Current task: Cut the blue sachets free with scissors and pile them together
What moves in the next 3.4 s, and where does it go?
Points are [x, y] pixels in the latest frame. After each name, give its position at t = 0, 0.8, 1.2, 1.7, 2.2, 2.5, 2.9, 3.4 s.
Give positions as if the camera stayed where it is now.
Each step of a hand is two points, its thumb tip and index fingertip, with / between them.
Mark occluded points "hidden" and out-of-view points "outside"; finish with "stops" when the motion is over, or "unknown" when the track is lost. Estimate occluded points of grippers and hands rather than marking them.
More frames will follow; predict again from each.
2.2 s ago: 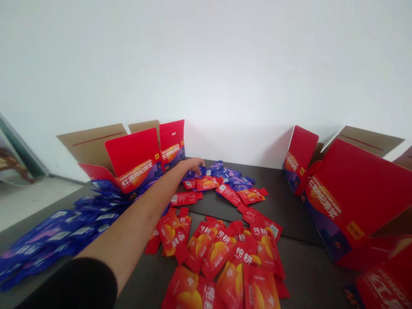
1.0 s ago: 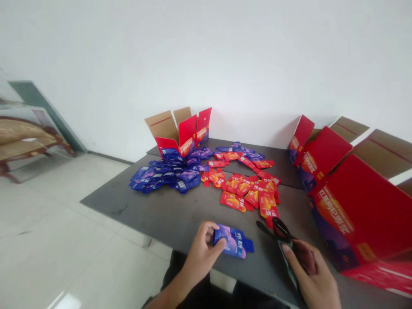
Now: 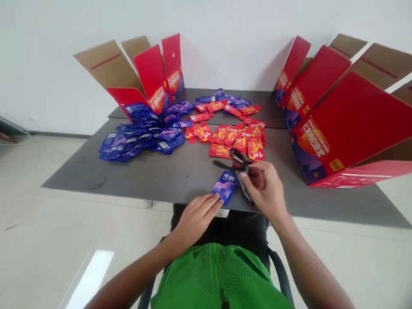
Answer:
blue sachet: [225, 187] [222, 192] [232, 174] [221, 197] [221, 193] [230, 174] [224, 190] [225, 189]
brown cloth with black trim: [245, 172] [218, 176] [212, 184] [215, 182] [219, 176] [210, 186] [226, 163] [230, 161]
right hand: [232, 183]/[235, 173] [221, 180]/[219, 174] [218, 184]/[214, 179] [220, 182]/[217, 177] [222, 178]/[219, 172] [214, 189]/[211, 184] [226, 169]/[225, 164] [229, 166]/[228, 161]

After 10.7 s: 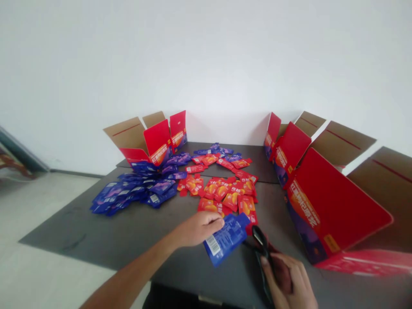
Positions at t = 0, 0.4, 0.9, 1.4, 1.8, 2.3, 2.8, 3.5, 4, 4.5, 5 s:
blue sachet: [226, 238] [207, 254] [209, 252] [221, 237] [221, 235] [222, 233] [220, 236] [206, 257] [207, 256] [219, 235] [197, 263]
brown cloth with black trim: [269, 262] [267, 261] [263, 259] [190, 255] [194, 246] [190, 245] [188, 250] [209, 225] [212, 223] [190, 250] [195, 241]
left hand: [226, 220]/[216, 232] [205, 243]/[207, 230] [200, 302]/[208, 277] [194, 299]/[205, 286] [196, 299]/[205, 286] stops
right hand: [264, 264]/[271, 255] [264, 260]/[272, 254] [262, 258]/[270, 253] [197, 253]/[196, 245] [199, 248]/[198, 239] [197, 248]/[194, 239] [197, 249]/[193, 239] [211, 232]/[211, 224] [214, 228]/[215, 221] [193, 253]/[191, 245] [199, 249]/[197, 239]

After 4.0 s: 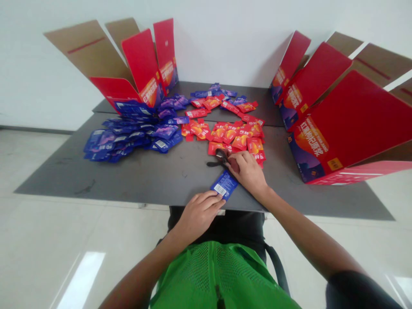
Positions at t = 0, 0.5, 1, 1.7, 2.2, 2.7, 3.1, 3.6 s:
blue sachet: [224, 185] [234, 170] [216, 191] [227, 182] [235, 193] [227, 188] [239, 175] [237, 175]
brown cloth with black trim: [226, 161] [211, 182] [217, 174] [274, 168] [279, 175] [283, 181] [219, 189] [212, 188]
left hand: [219, 210]/[226, 202] [219, 210]/[225, 204] [219, 209]/[225, 204] [226, 211]/[230, 192] [217, 199]/[220, 193] [220, 202]/[218, 192] [217, 214]/[224, 204] [216, 213]/[224, 208]
right hand: [228, 165]/[229, 160] [214, 184]/[212, 178] [222, 179]/[219, 172] [271, 169]/[278, 164] unknown

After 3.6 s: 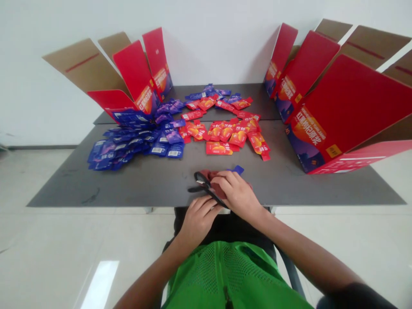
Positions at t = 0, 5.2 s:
left hand: [218, 210]/[225, 205] [243, 97]/[239, 94]

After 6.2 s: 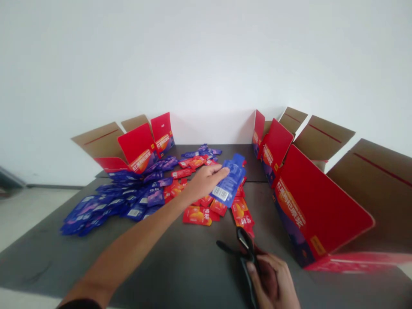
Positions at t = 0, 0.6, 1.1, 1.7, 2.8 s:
blue sachet: [229, 180] [196, 264] [199, 271] [197, 274] [207, 243]
brown cloth with black trim: [254, 262] [255, 262] [242, 253] [203, 234] [176, 273]
left hand: [229, 169]/[226, 181] [196, 256]/[197, 232] outside outside outside
right hand: [250, 267]/[257, 257] [252, 263]/[260, 256] [236, 254]/[244, 246] [202, 246]/[203, 235] [185, 273]/[182, 263]

